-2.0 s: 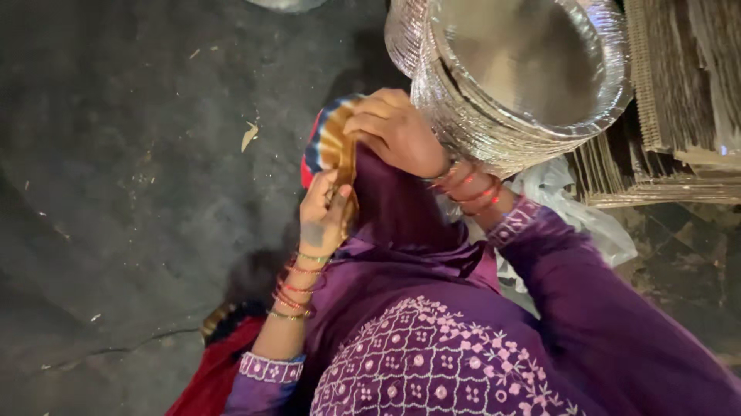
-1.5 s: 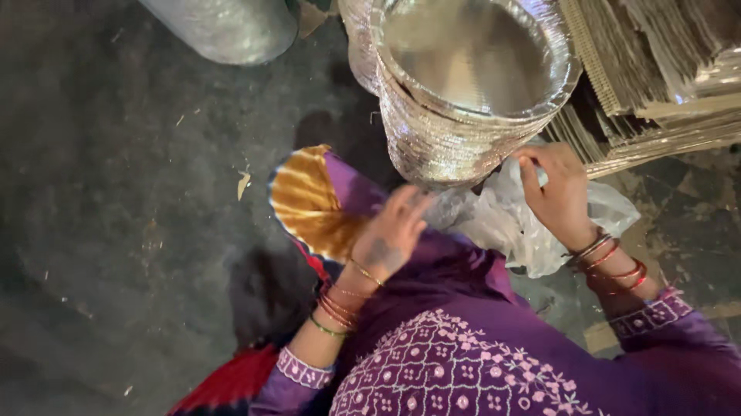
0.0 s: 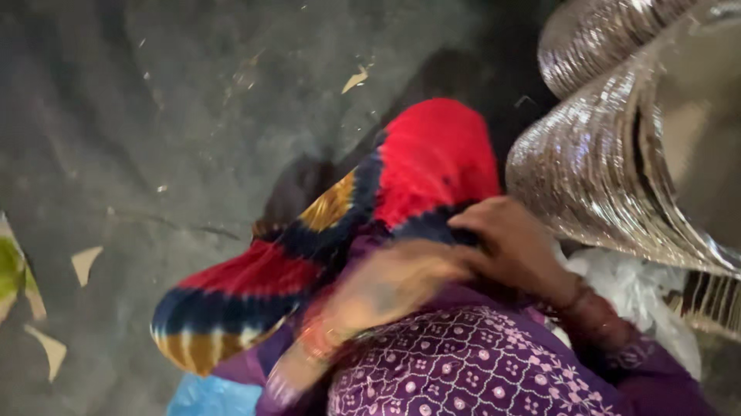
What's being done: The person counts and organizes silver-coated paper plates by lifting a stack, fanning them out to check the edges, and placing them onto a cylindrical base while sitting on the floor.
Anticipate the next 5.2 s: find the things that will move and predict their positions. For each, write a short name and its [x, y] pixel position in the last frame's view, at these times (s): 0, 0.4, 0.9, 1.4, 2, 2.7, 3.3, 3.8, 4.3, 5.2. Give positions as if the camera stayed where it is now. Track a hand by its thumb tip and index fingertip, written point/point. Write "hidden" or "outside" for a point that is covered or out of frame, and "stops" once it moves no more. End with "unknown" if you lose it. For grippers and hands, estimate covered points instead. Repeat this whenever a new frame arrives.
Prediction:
bunch of silver-coated paper plates: [709, 139] [709, 139] [709, 139] [709, 139] outside [439, 42] outside [220, 50] [195, 16] [160, 121]
left hand: [432, 282]/[448, 276] [215, 380]/[194, 392] [76, 381]/[55, 366] [118, 233]/[72, 197] [470, 175]/[478, 104] [521, 134]/[551, 110] [238, 111]/[238, 105] [269, 139]/[274, 127] [199, 144]/[184, 129] [166, 202]/[133, 214]
right hand: [463, 248]/[463, 219] [620, 236]/[608, 230] [567, 288]/[557, 277] [617, 234]/[681, 200] outside unknown

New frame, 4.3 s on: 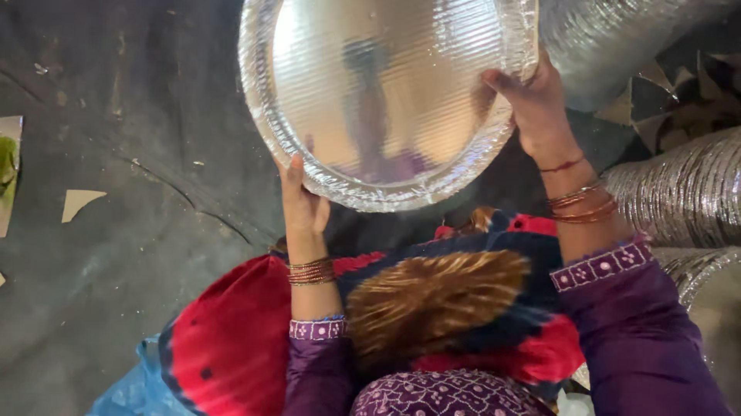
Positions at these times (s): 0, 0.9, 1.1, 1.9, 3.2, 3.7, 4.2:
bunch of silver-coated paper plates: [388, 79] [315, 139] [329, 138] [358, 117] [348, 108] stops
left hand: [303, 160]/[289, 136] [282, 213]/[224, 197] [263, 224]/[241, 197] [278, 204]/[260, 171] [344, 171]/[352, 154] [337, 168]/[346, 157] [333, 166]/[342, 168]
right hand: [506, 62]/[501, 41] [423, 50]/[438, 47] [443, 44]/[453, 46] [460, 58]/[451, 48] [408, 150]/[398, 64] [423, 135]/[418, 130] [426, 137]/[407, 120]

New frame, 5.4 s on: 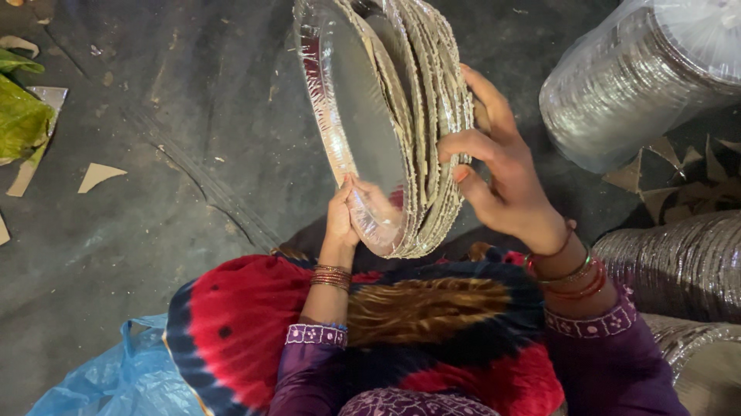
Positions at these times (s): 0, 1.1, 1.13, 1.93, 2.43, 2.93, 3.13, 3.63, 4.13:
bunch of silver-coated paper plates: [386, 121] [384, 122] [385, 122] [385, 121] [387, 145] [391, 125] [378, 149] [362, 185] [372, 193]
left hand: [346, 176]/[355, 182] [343, 177]/[351, 178] [343, 177]/[351, 178] [343, 178]/[355, 177] [315, 193]/[291, 158] [256, 135]/[298, 139] [297, 173]/[316, 168] [334, 215]/[306, 207] [326, 219]/[309, 217]
right hand: [452, 165]/[443, 161] [427, 183]/[440, 156] [427, 182]/[439, 155] [437, 174]/[443, 133] [459, 174]/[439, 132] unknown

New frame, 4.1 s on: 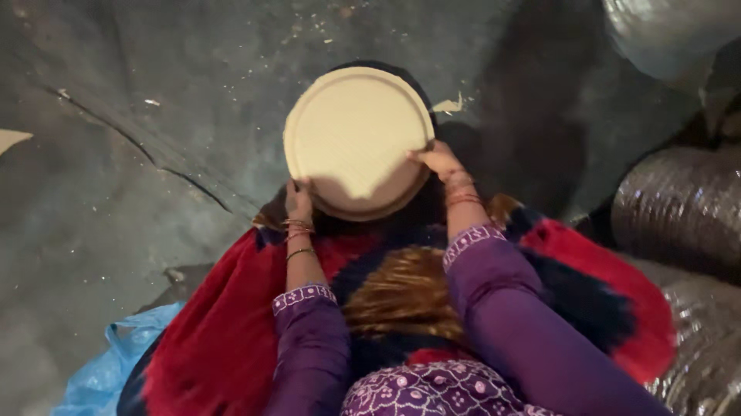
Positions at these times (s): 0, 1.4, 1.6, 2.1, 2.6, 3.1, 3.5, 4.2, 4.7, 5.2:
bunch of silver-coated paper plates: [359, 141] [360, 187] stops
bunch of silver-coated paper plates: hidden outside outside outside [413, 30] [308, 84] [335, 84] [359, 90] [372, 92] [393, 87]
left hand: [313, 174]/[294, 173] [555, 199]/[563, 176] [568, 220]/[576, 193] [511, 212]/[564, 198] [330, 121]/[341, 118] [335, 129]/[353, 118] [335, 131]/[355, 118] [338, 132]/[363, 120] [335, 140]/[363, 127] [339, 145]/[365, 134]
right hand: [408, 155]/[414, 144] [724, 363]/outside outside [693, 316]/[736, 262] [459, 271]/[448, 273] [490, 112]/outside [531, 128]/[512, 106] [531, 157]/[532, 137] [523, 171]/[502, 149] [470, 183]/[533, 144]

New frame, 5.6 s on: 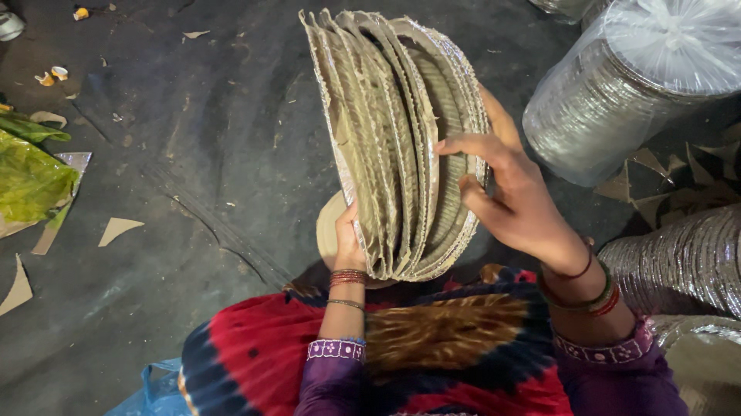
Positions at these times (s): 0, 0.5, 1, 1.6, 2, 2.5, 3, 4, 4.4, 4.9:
bunch of silver-coated paper plates: [399, 144] [400, 144] [404, 141] [408, 144] [407, 142] [405, 140] [403, 133] [416, 170] [382, 198] [367, 205]
left hand: [358, 197]/[377, 187] [356, 196]/[375, 185] [361, 196]/[375, 191] [360, 197]/[370, 204] [360, 198]/[369, 205] [358, 196]/[368, 200] [354, 193]/[363, 192] [329, 188]/[325, 194] [349, 217]/[307, 201] [340, 233]/[312, 219]
right hand: [466, 183]/[444, 148] [470, 176]/[449, 155] [441, 177]/[459, 144] [449, 171]/[453, 162] [446, 178]/[455, 129] [456, 178]/[437, 169] [442, 169]/[469, 143] [493, 122]/[467, 117] [445, 171]/[439, 173] [414, 200]/[426, 188]

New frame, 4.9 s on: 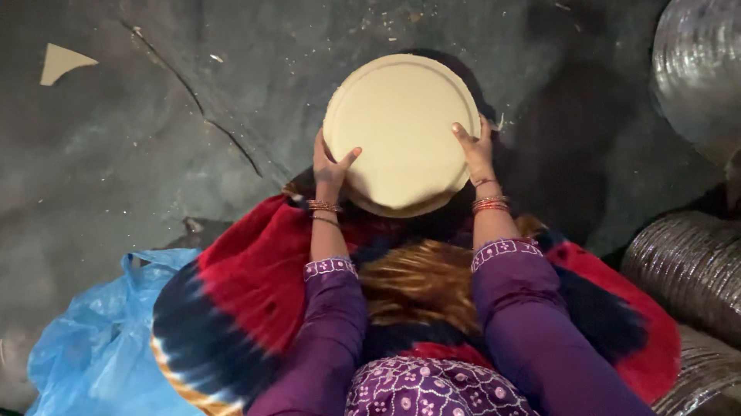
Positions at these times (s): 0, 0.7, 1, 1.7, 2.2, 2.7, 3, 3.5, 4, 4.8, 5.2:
bunch of silver-coated paper plates: [402, 133] [403, 128] [410, 132] [438, 186] [438, 186] [438, 186] [438, 186] [438, 186] [438, 186] hidden hidden
bunch of silver-coated paper plates: hidden hidden hidden [738, 412] outside outside outside outside outside outside outside
left hand: [359, 150]/[328, 126] [384, 147]/[326, 116] [382, 146]/[329, 116] [417, 149]/[411, 118] [412, 140]/[414, 123] [449, 126]/[445, 111] [556, 186]/[591, 167] [373, 92]/[384, 94] [387, 52]/[403, 53] [371, 62]/[393, 59] [367, 62]/[394, 55]
right hand: [454, 127]/[472, 113] [446, 152]/[459, 132] [457, 130]/[485, 112] [606, 364]/[682, 373] outside outside outside [404, 233]/[372, 205] outside [683, 13]/outside [672, 37]/[661, 23]

